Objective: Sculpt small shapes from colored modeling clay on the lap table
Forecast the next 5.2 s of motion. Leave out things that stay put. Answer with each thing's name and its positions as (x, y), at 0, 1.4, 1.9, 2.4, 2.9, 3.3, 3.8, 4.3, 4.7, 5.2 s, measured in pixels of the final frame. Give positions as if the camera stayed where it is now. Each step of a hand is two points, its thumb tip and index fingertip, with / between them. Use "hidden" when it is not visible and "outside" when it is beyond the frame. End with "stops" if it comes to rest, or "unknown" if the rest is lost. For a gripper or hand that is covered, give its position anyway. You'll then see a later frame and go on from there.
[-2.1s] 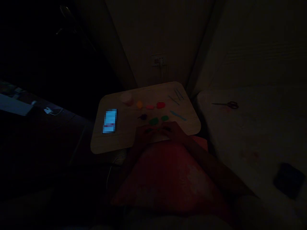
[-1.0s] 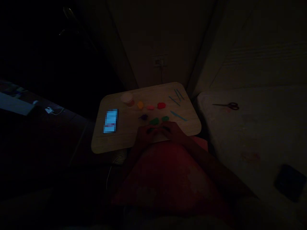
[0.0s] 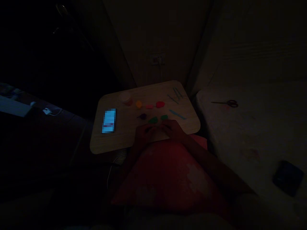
larger green clay leaf: (153, 121) (153, 121) (153, 121) (153, 121) (153, 121) (153, 121) (154, 119) (161, 121) stops
thin green clay stem: (157, 128) (157, 125) (158, 126) (158, 127) (159, 125) (166, 120) (166, 118) (164, 115) (163, 119) (163, 120)
left hand: (155, 128)/(156, 128) (154, 127)/(154, 124) (157, 128)/(156, 126) (156, 129)/(155, 127) (154, 127)/(154, 126) (155, 127)/(158, 124) (153, 119)/(155, 119) (163, 122)/(160, 120) (162, 123)/(161, 123) (162, 123)/(161, 123)
right hand: (159, 126)/(160, 130) (161, 125)/(159, 122) (160, 127)/(158, 127) (160, 128)/(160, 128) (160, 128)/(159, 125) (165, 120)/(163, 118) (166, 119)/(166, 116) (166, 119)/(166, 116) (164, 120)/(164, 118) (164, 121)/(163, 119)

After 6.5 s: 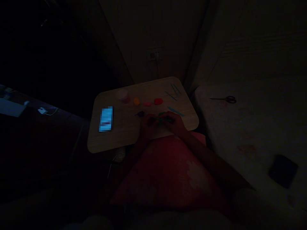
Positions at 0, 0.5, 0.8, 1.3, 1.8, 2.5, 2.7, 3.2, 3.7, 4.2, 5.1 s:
smartphone: (106, 119) (106, 119) (106, 119) (106, 119) (114, 119) stops
larger green clay leaf: (159, 121) (159, 123) (160, 121) (158, 124) (159, 124) (157, 124) (158, 124) (157, 123) (154, 124) stops
left hand: (159, 120)/(156, 118) (160, 121)/(157, 119) (156, 121)/(154, 119) (115, 118)/(100, 112) (121, 119)/(111, 111) (151, 120)/(149, 119) (155, 118)/(154, 122) (156, 116)/(155, 120) (156, 118)/(153, 120) stops
right hand: (162, 121)/(160, 118) (160, 121)/(160, 120) (162, 119)/(161, 118) (161, 120)/(160, 119) (161, 120)/(160, 119) (160, 122)/(159, 120) (160, 122)/(158, 120) (160, 120)/(160, 118) (162, 116)/(161, 112) (162, 116)/(161, 115) (158, 120)/(159, 117)

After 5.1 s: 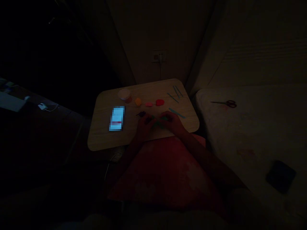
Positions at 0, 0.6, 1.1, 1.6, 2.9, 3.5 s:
larger green clay leaf: (154, 124) (154, 125) (150, 119) (148, 119) (151, 123) (152, 125)
left hand: (157, 119)/(153, 121) (156, 119)/(153, 119) (155, 118)/(151, 117) (155, 119)/(153, 116) (150, 116)/(151, 118) (153, 118)/(153, 121)
right hand: (159, 121)/(160, 118) (158, 122)/(158, 119) (157, 123)/(158, 118) (156, 125)/(156, 120) (158, 126)/(158, 124) (154, 125)/(157, 123)

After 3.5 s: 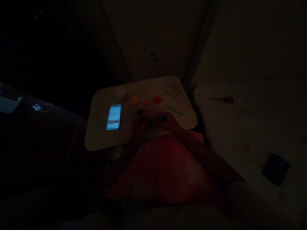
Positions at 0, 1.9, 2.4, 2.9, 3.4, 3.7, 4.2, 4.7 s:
larger green clay leaf: (150, 123) (160, 117) (160, 115) (160, 116) (161, 115) (160, 115) (160, 114) (158, 116)
smaller green clay leaf: (159, 118) (162, 113) (163, 111) (163, 112) (162, 112) (162, 111) (162, 111) (159, 113)
thin green clay stem: (154, 120) (158, 109) (159, 108) (158, 109) (157, 110) stops
dark purple clay flower: (140, 112) (140, 112) (142, 114) (152, 118) (155, 118) (156, 118) (157, 118) (154, 119)
left hand: (151, 116)/(151, 119) (139, 113)/(132, 112) (149, 117)/(143, 112) (156, 122)/(154, 117) (159, 122)/(158, 116) (159, 122)/(159, 114) (158, 122)/(158, 115) (158, 122)/(157, 116)
right hand: (152, 123)/(155, 121) (163, 114)/(163, 114) (163, 112)/(165, 113) (163, 112)/(165, 113) (162, 112)/(164, 113) (162, 113)/(160, 111) (163, 112)/(159, 110) (161, 114)/(158, 112)

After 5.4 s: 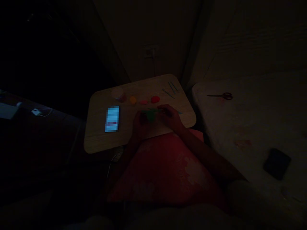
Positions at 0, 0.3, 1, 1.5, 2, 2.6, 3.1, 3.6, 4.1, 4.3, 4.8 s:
larger green clay leaf: (151, 116) (147, 113) (149, 111) (154, 115) (154, 115) (155, 114) (155, 114) (147, 112) (144, 108) (143, 113) (145, 111)
smaller green clay leaf: (152, 112) (149, 109) (154, 110) (156, 113) (157, 113) (157, 112) (157, 112) (145, 109) (147, 107) (144, 110) (148, 107)
thin green clay stem: (154, 111) (152, 109) (155, 111) (156, 113) (157, 113) (158, 113) (158, 113) (151, 104) (148, 108) (151, 111) (151, 105)
dark purple clay flower: (145, 118) (151, 116) (151, 116) (153, 120) (154, 119) (154, 118) (154, 117) (143, 115) (146, 113) (146, 116) (149, 114)
left hand: (152, 118)/(147, 113) (150, 117)/(150, 112) (149, 117)/(151, 113) (152, 119)/(153, 116) (151, 118)/(152, 116) (152, 118)/(152, 117) (154, 119)/(152, 116) (149, 116)/(146, 112) (143, 114)/(146, 110) (147, 115)/(147, 111) (147, 115)/(149, 110)
right hand: (159, 114)/(158, 108) (159, 114)/(158, 110) (159, 114)/(159, 110) (159, 114)/(157, 113) (160, 114)/(156, 113) (158, 115)/(157, 115) (160, 115)/(157, 112) (163, 111)/(161, 104) (161, 112)/(160, 111) (161, 111)/(160, 113) (155, 111)/(155, 105)

